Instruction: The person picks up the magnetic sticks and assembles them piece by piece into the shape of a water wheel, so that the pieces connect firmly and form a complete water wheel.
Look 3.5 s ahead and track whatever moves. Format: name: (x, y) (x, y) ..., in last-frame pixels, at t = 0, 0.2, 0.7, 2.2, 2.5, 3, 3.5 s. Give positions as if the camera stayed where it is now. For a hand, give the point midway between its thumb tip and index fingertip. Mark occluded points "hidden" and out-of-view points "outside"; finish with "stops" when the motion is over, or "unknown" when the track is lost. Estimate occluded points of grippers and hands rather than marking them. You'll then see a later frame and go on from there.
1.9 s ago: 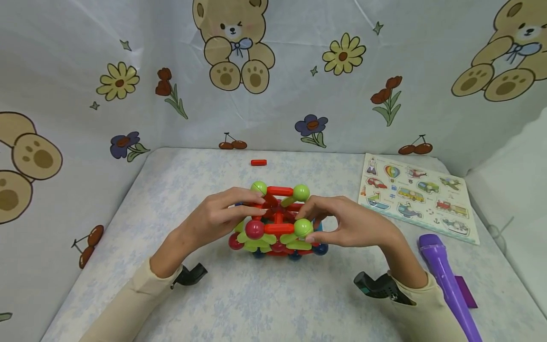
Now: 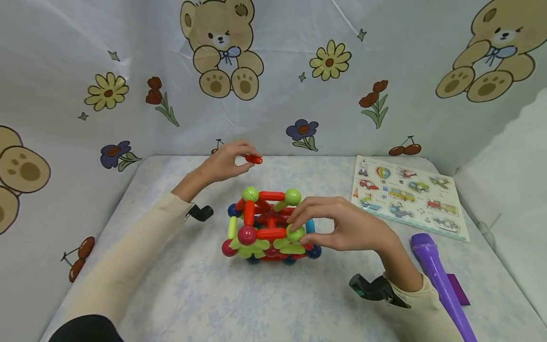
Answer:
short red magnetic stick: (254, 159) (263, 164) hidden (293, 221) stops
left hand: (260, 163) (269, 167) (293, 211) (298, 223) (298, 223) (296, 225) (292, 224)
right hand: (300, 240) (304, 239) (327, 219) (297, 216) stops

